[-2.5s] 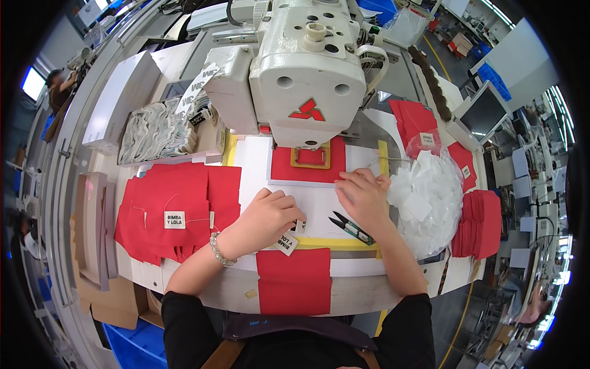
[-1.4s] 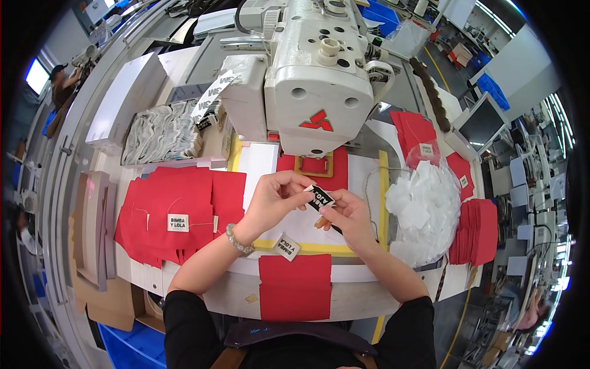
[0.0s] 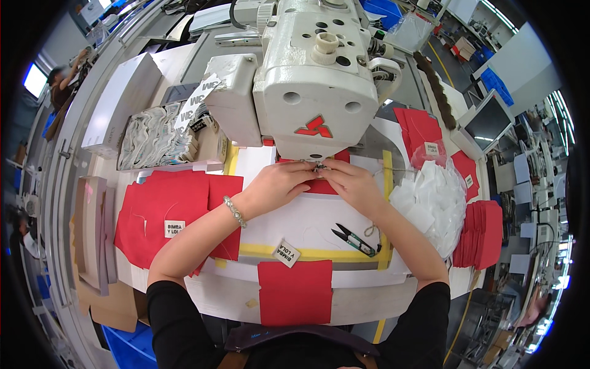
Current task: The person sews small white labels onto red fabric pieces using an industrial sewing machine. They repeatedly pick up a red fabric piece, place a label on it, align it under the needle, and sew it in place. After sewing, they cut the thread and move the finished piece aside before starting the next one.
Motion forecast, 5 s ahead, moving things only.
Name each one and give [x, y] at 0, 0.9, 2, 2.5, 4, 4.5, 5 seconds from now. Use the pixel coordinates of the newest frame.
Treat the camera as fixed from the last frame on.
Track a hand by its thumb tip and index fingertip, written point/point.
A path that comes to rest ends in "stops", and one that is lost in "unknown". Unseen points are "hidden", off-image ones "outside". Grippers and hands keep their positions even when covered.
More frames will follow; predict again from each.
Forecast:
white BIMBA Y LOLA label: [317, 167] [303, 166] [302, 165] [302, 164] [309, 165] stops
left hand: [305, 189]/[314, 177] [296, 202]/[301, 183] [296, 201]/[302, 175] [292, 200]/[301, 173] [301, 199]/[306, 173] [295, 201]/[298, 164] [297, 199]/[286, 163]
right hand: [328, 181]/[322, 174] [322, 176]/[314, 168] [321, 177]/[312, 170] [322, 190]/[312, 172] [341, 192]/[329, 174] [333, 193]/[327, 174] [320, 196]/[310, 174]

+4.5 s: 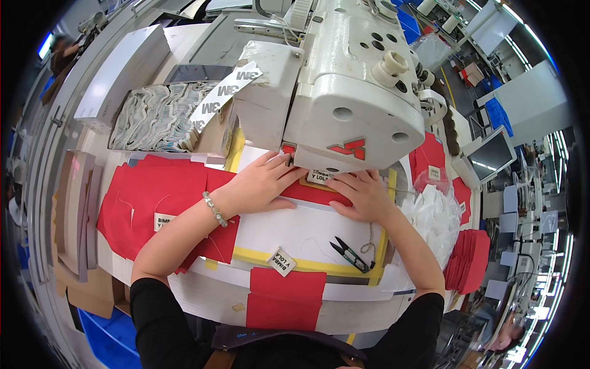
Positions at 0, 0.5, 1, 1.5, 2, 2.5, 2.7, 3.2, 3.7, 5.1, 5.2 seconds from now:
white BIMBA Y LOLA label: [320, 176] [322, 175] [322, 175] [322, 175] [322, 175] [322, 175] [322, 175] [322, 175] [322, 175] [305, 173] [304, 174]
left hand: [295, 207]/[304, 170] [297, 206]/[291, 166] [299, 204]/[293, 164] [301, 203]/[295, 164] [300, 204]/[294, 165] [298, 204]/[295, 163] [297, 204]/[295, 161] [297, 189]/[289, 154] [299, 189]/[292, 154] [285, 188]/[291, 179] [285, 188]/[291, 179]
right hand: [334, 204]/[331, 184] [320, 205]/[314, 181] [322, 201]/[315, 180] [328, 196]/[319, 182] [329, 196]/[319, 182] [329, 197]/[318, 181] [328, 198]/[317, 182] [328, 188]/[318, 169] [334, 190]/[327, 171] [329, 198]/[321, 180] [328, 198]/[319, 178]

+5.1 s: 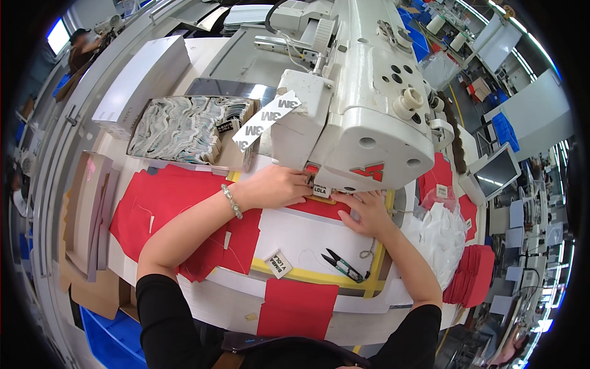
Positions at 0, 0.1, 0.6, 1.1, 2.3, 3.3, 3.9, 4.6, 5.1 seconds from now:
white BIMBA Y LOLA label: [321, 190] [320, 190] [323, 192] [329, 193] [325, 193] hidden [332, 191] [332, 191] [327, 202]
red fabric piece: [319, 201] [319, 201] [319, 201] [319, 201] [319, 201] [319, 201] [319, 201] [334, 197] [329, 203]
left hand: [300, 203]/[305, 195] [300, 203]/[306, 195] [305, 204]/[313, 195] [309, 204]/[318, 195] [303, 202]/[316, 194] [299, 189]/[306, 182] [289, 200]/[301, 183] [303, 212]/[305, 198] [294, 218]/[301, 211]
right hand: [341, 214]/[334, 196] [340, 214]/[333, 195] [339, 210]/[332, 194] [338, 211]/[330, 195] [333, 207]/[329, 196] [337, 202]/[338, 196] [357, 221]/[355, 216] [355, 213]/[358, 212] [356, 228]/[352, 225]

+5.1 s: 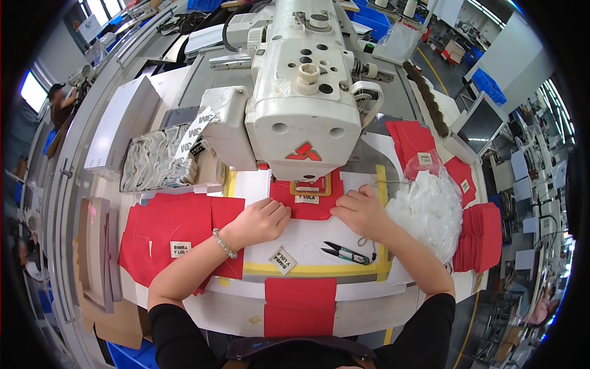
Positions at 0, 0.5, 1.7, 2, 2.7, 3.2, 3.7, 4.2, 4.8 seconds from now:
white BIMBA Y LOLA label: [307, 196] [304, 214] [265, 228] [253, 240] [215, 236] [186, 233] [178, 247] stops
red fabric piece: [306, 197] [303, 210] [257, 223] [243, 234] [222, 212] [183, 228] [176, 239] stops
green and black thread snips: [347, 254] [342, 254] [347, 221] [296, 211] [316, 218] [348, 230] [351, 251] stops
left hand: [278, 218]/[283, 211] [271, 237]/[280, 229] [248, 266]/[256, 258] [235, 278]/[243, 271] [202, 204]/[203, 196] [144, 233]/[157, 227] [162, 234]/[158, 232] [229, 247]/[226, 243] [258, 254]/[255, 252]
right hand: [342, 215]/[336, 213] [344, 251]/[353, 239] [340, 222]/[338, 206] [302, 216]/[295, 201] [316, 221]/[317, 206] [342, 233]/[346, 218] [349, 257]/[353, 240] [410, 244]/[413, 235] [406, 232]/[413, 225]

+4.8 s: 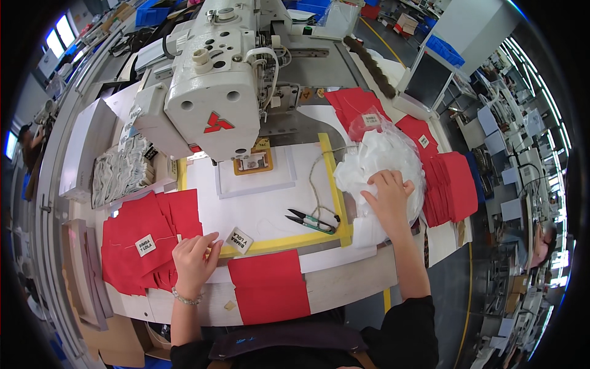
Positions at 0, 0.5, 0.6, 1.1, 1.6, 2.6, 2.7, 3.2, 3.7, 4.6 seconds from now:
white adhesive backing patch: hidden [341, 197] [306, 233] [270, 251] [265, 250] [266, 254] [265, 254] [263, 253] [270, 250] [252, 200]
left hand: [218, 240]/[215, 238] [230, 248]/[227, 244] [251, 255]/[247, 245] [253, 254]/[248, 244] [247, 253]/[241, 244] [248, 254]/[244, 236] [247, 254]/[243, 236] [246, 251]/[243, 234] [256, 260]/[263, 250] [242, 208]/[244, 205]
right hand: [365, 194]/[371, 185] [346, 207]/[350, 205] [319, 234]/[323, 231] [280, 265]/[278, 255] [287, 252]/[280, 247] [283, 249]/[279, 251] [282, 249]/[278, 250] [278, 248]/[275, 248] [278, 238]/[283, 239] [398, 171]/[399, 160]

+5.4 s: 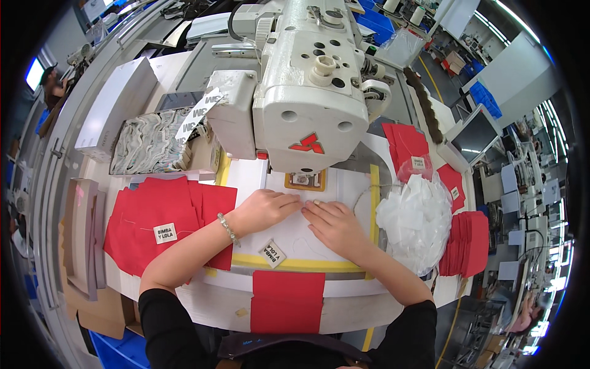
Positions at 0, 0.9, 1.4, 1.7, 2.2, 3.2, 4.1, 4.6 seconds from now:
white adhesive backing patch: [303, 199] [302, 190] [305, 182] hidden hidden [304, 176] stops
left hand: [284, 212]/[296, 205] [295, 226]/[298, 191] [303, 231]/[310, 198] [317, 227]/[317, 183] [320, 228]/[319, 182] [306, 284]/[306, 279] [303, 284]/[312, 275] [309, 287]/[311, 284]
right hand: [312, 227]/[306, 211] [313, 220]/[312, 195] [313, 218]/[312, 195] [314, 218]/[312, 198] [313, 220]/[312, 198] [350, 263]/[352, 254] [331, 292]/[325, 284] [329, 311]/[324, 305]

